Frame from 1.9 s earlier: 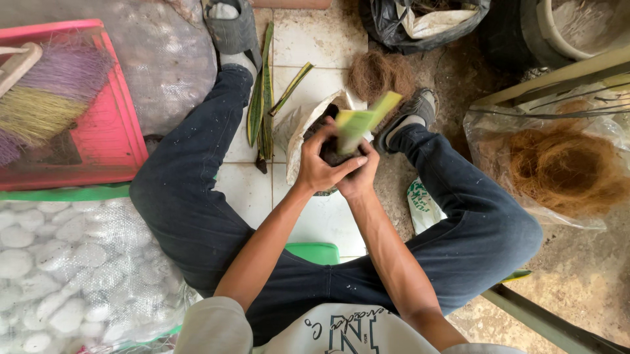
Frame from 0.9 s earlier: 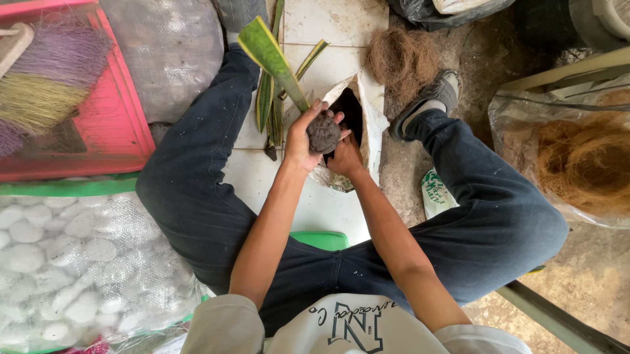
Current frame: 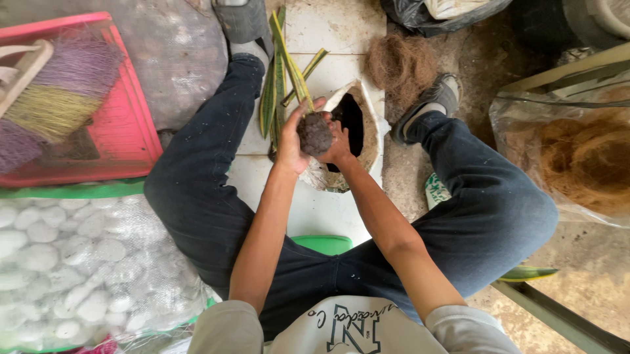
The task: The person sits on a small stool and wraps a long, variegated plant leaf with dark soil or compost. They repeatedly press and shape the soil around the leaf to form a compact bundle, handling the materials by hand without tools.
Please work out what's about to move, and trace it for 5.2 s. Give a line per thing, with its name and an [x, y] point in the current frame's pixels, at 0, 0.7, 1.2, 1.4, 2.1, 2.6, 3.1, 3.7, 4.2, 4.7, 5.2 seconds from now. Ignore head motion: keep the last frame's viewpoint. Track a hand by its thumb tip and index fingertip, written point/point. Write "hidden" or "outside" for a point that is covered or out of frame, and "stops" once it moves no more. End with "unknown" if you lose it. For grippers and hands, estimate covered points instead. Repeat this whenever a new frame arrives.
variegated leaf with soil ball: [313, 124] [324, 126] [320, 129] [322, 131] [325, 136] [329, 139] [319, 142] [326, 142] [319, 140] stops
clump of dark soil: hidden [356, 127] [363, 126] [372, 121] [356, 126] [354, 132] [347, 138] stops
left hand: [302, 103]/[323, 102] [334, 115]/[335, 104] [314, 105]/[335, 110] [309, 104]/[334, 110] [337, 132]/[338, 124] [338, 139]/[343, 132] [325, 128]/[337, 131] [335, 132]/[341, 133] [325, 126]/[332, 126] [324, 125]/[331, 126] [330, 120]/[333, 127]
right hand: [309, 153]/[311, 122] [349, 132]/[354, 124] [356, 131]/[362, 121] [361, 122]/[366, 117] [344, 139]/[355, 121] [346, 142]/[348, 123] [354, 139]/[349, 121] [345, 142]/[348, 127] [347, 143]/[347, 129] [348, 149]/[349, 127] [346, 137]/[346, 133]

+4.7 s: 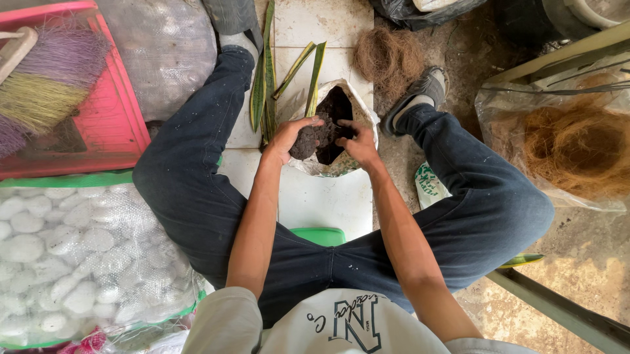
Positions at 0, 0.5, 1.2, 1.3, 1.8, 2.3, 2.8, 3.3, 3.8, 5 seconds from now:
variegated leaf with soil ball: [307, 134] [311, 134] [318, 127] [317, 127] [318, 128] [322, 127] [327, 119] [325, 120] [324, 123] [331, 118]
left hand: [314, 118]/[321, 120] [320, 114]/[324, 122] [311, 110]/[314, 109] [308, 111]/[317, 110] [307, 110]/[320, 114] [322, 125]/[322, 113] [314, 116]/[328, 110] [325, 119]/[333, 113] [331, 126]/[336, 125] [342, 117]/[339, 106]
right hand: [339, 143]/[339, 121] [336, 131]/[336, 127] [335, 125]/[330, 116] [333, 126]/[328, 114] [327, 139]/[328, 124] [344, 123]/[343, 117] [324, 126]/[344, 110] [321, 133]/[350, 105] [339, 131]/[337, 121] [360, 113]/[350, 97]

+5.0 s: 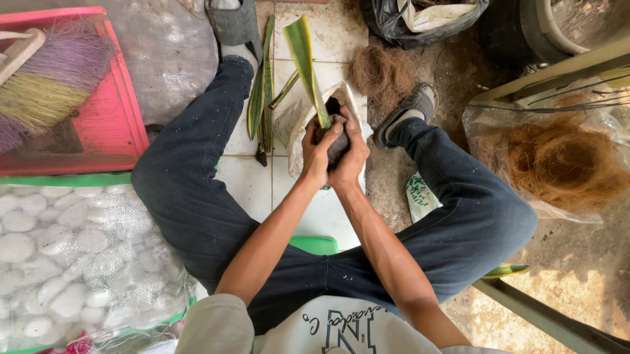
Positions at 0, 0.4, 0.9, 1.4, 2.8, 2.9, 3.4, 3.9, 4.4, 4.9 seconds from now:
variegated leaf with soil ball: [327, 128] [322, 134] [333, 116] [330, 133] [339, 170] [340, 181] [346, 183] [351, 175] [342, 197] [341, 206]
left hand: [338, 127]/[335, 117] [339, 132]/[337, 129] [346, 114]/[339, 102] [348, 130]/[337, 117] [355, 168]/[345, 129] [363, 177]/[356, 151] [365, 175]/[359, 157] [369, 163]/[359, 155] [368, 187]/[354, 173] [369, 208]/[341, 192]
right hand: [355, 124]/[345, 109] [352, 130]/[343, 115] [359, 109]/[340, 104] [353, 121]/[337, 126] [350, 148]/[332, 146] [350, 160]/[333, 158] [370, 144]/[337, 126] [376, 147]/[361, 122] [347, 143]/[310, 145] [368, 159]/[326, 150]

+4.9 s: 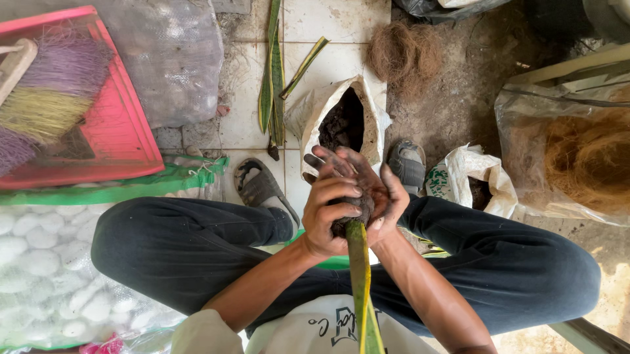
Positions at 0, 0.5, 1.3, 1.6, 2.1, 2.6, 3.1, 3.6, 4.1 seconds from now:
variegated leaf with soil ball: [354, 220] [345, 250] [336, 197] [315, 164] [305, 151] stops
left hand: [384, 223]/[355, 208] [380, 239]/[375, 226] [365, 194]/[355, 183] [332, 160]/[330, 151] [296, 130]/[311, 132] [288, 127]/[303, 127] [276, 124]/[307, 128] [278, 127]/[315, 130] [281, 125]/[316, 131]
right hand: [385, 169]/[339, 158] [357, 191]/[342, 198] [364, 159]/[344, 151] [354, 158]/[336, 147] [343, 164]/[339, 143] [328, 165]/[339, 135] [319, 170]/[333, 145] [319, 168]/[334, 149] [319, 178]/[328, 152]

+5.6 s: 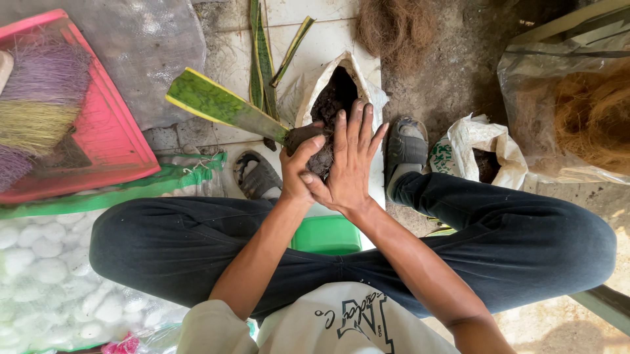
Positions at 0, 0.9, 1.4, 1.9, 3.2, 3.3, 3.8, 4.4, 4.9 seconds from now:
variegated leaf with soil ball: [299, 141] [322, 148] [317, 138] [313, 134] [318, 170] [315, 170] [324, 155] [315, 149] [326, 146]
left hand: [316, 140]/[320, 126] [311, 126]/[335, 126] [318, 138]/[332, 126] [312, 137]/[316, 112] [337, 176]/[340, 158] [335, 170]/[335, 156] [332, 162]/[341, 137] [341, 153]/[335, 139] [329, 139]/[342, 132]
right hand: [301, 172]/[346, 113] [334, 191]/[326, 128] [323, 182]/[329, 128] [327, 184]/[336, 134] [360, 179]/[333, 149] [357, 173]/[330, 155] [373, 143]/[350, 127] [360, 139]/[330, 134] [349, 161]/[335, 133]

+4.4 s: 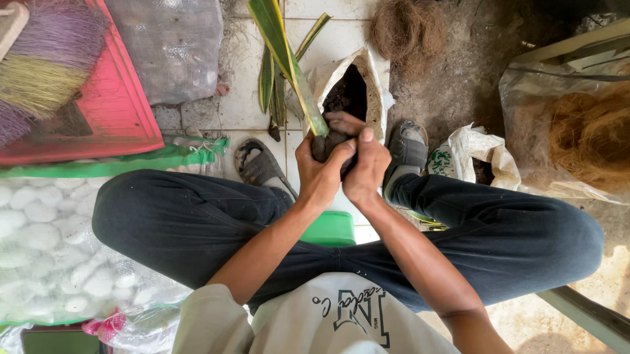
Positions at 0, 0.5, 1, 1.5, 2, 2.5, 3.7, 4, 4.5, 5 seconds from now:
variegated leaf with soil ball: [324, 141] [337, 136] [346, 146] [340, 145] [349, 143] [347, 148] [348, 139] [345, 135] [352, 133] [343, 116]
left hand: [349, 147]/[343, 134] [340, 131]/[352, 126] [340, 139]/[356, 126] [340, 138]/[349, 134] [328, 142]/[348, 128] [332, 148]/[342, 119] [332, 140]/[355, 120] [339, 133]/[343, 125] [339, 128]/[349, 118] [360, 123]/[361, 110]
right hand: [371, 133]/[341, 126] [362, 152]/[348, 124] [359, 161]/[359, 139] [360, 165]/[354, 142] [354, 162]/[360, 135] [350, 168]/[352, 144] [372, 160]/[366, 127] [363, 146]/[354, 112] [388, 124]/[372, 104] [383, 102]/[353, 94]

